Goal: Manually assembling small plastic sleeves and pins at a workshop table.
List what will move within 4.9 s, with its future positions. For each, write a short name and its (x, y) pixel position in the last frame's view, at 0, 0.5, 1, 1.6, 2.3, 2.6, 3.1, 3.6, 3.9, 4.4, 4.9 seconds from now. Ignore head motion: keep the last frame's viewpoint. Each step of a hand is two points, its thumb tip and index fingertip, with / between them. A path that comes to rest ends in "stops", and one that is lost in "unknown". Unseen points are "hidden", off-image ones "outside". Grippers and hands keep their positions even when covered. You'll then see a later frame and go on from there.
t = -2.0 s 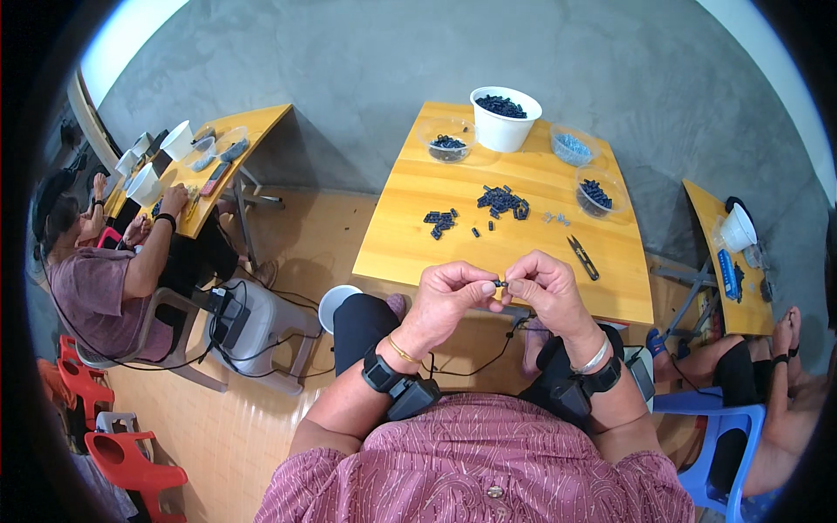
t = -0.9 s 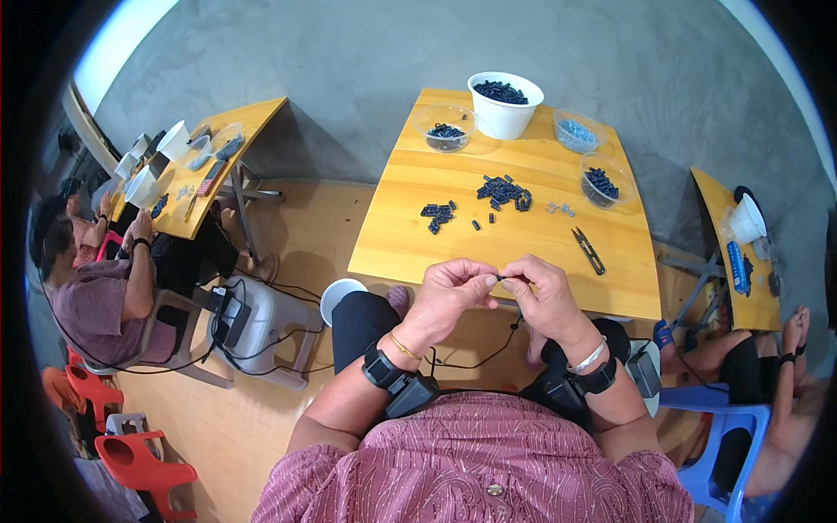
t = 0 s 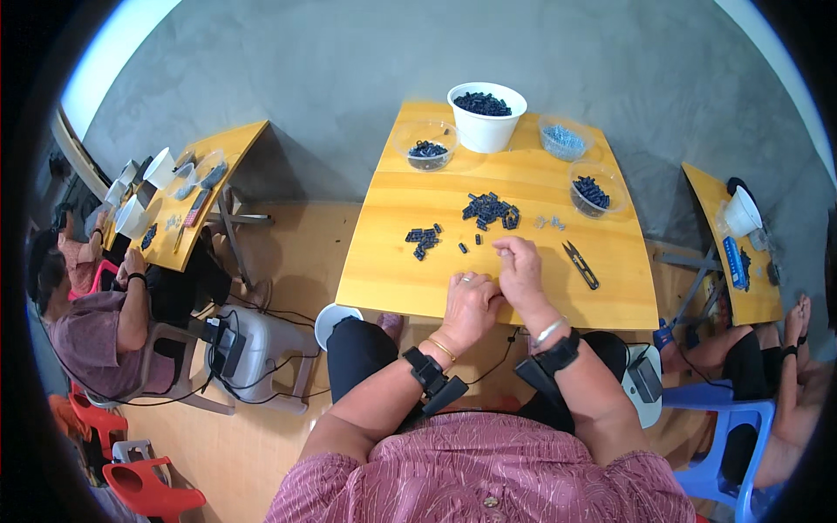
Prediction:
dark blue plastic sleeve: hidden hidden hidden hidden hidden hidden (509, 224) (497, 232) (497, 231) (496, 230) (503, 275)
left hand: (494, 301)/(493, 300) (490, 300)/(488, 303) (493, 289)/(487, 297) (486, 293)/(491, 298) (472, 297)/(478, 302) (472, 294)/(476, 299) (467, 292)/(472, 298) (468, 290)/(473, 296) (465, 291)/(471, 297) (467, 289)/(475, 295) (476, 286)/(488, 284)
right hand: (503, 258)/(497, 252) (496, 264)/(492, 268) (512, 270)/(509, 264) (510, 291)/(506, 288) (552, 249)/(551, 246) (587, 182)/(594, 174) (517, 230)/(515, 225) (514, 242)/(511, 235) (508, 236)/(506, 230) (500, 236)/(501, 231) (510, 283)/(513, 274)

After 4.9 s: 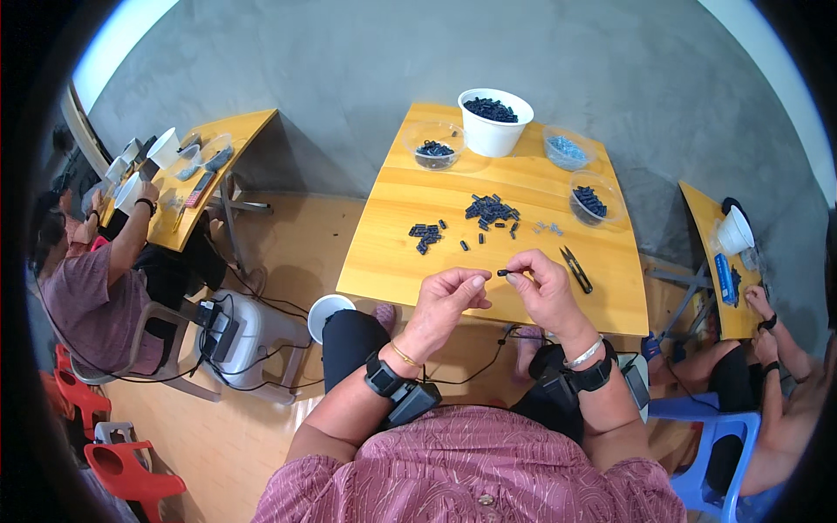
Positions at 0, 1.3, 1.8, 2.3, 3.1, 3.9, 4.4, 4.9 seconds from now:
dark blue plastic sleeve: (504, 272) (461, 275) (469, 282) (466, 277) (477, 278) (511, 302) (508, 308) hidden
translucent light blue pin: hidden hidden hidden (540, 228) (540, 226) (529, 298) hidden hidden
left hand: (477, 281)/(488, 280) (452, 279)/(462, 278) (461, 286)/(469, 286) (460, 282)/(465, 281) (468, 283)/(475, 282) (499, 313)/(509, 304) (498, 312)/(504, 306) (493, 315)/(499, 311)
right hand: (509, 280)/(513, 271) (516, 239)/(519, 239) (505, 260)/(510, 255) (545, 234)/(547, 233) (539, 241)/(539, 238) (532, 303)/(533, 300) (522, 310)/(516, 309) (516, 313)/(508, 314)

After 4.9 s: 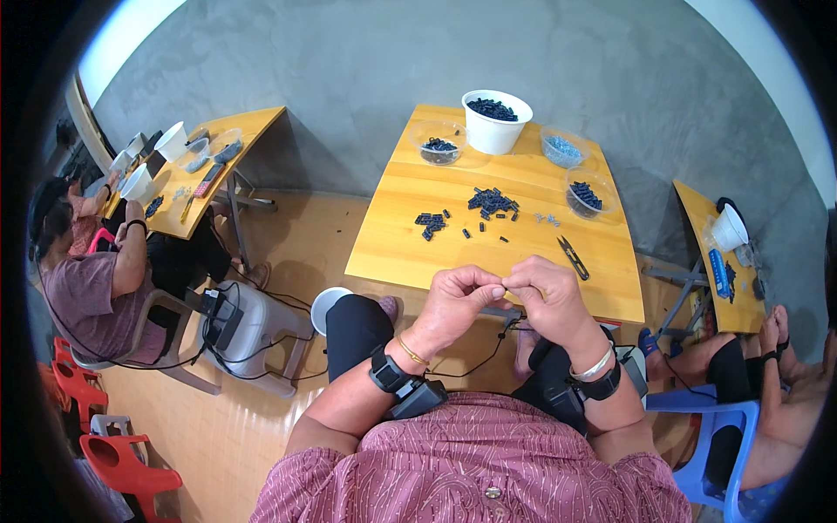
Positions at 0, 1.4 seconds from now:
left hand: (495, 292)/(501, 288) (465, 270)/(470, 271)
right hand: (518, 288)/(510, 287) (503, 242)/(505, 236)

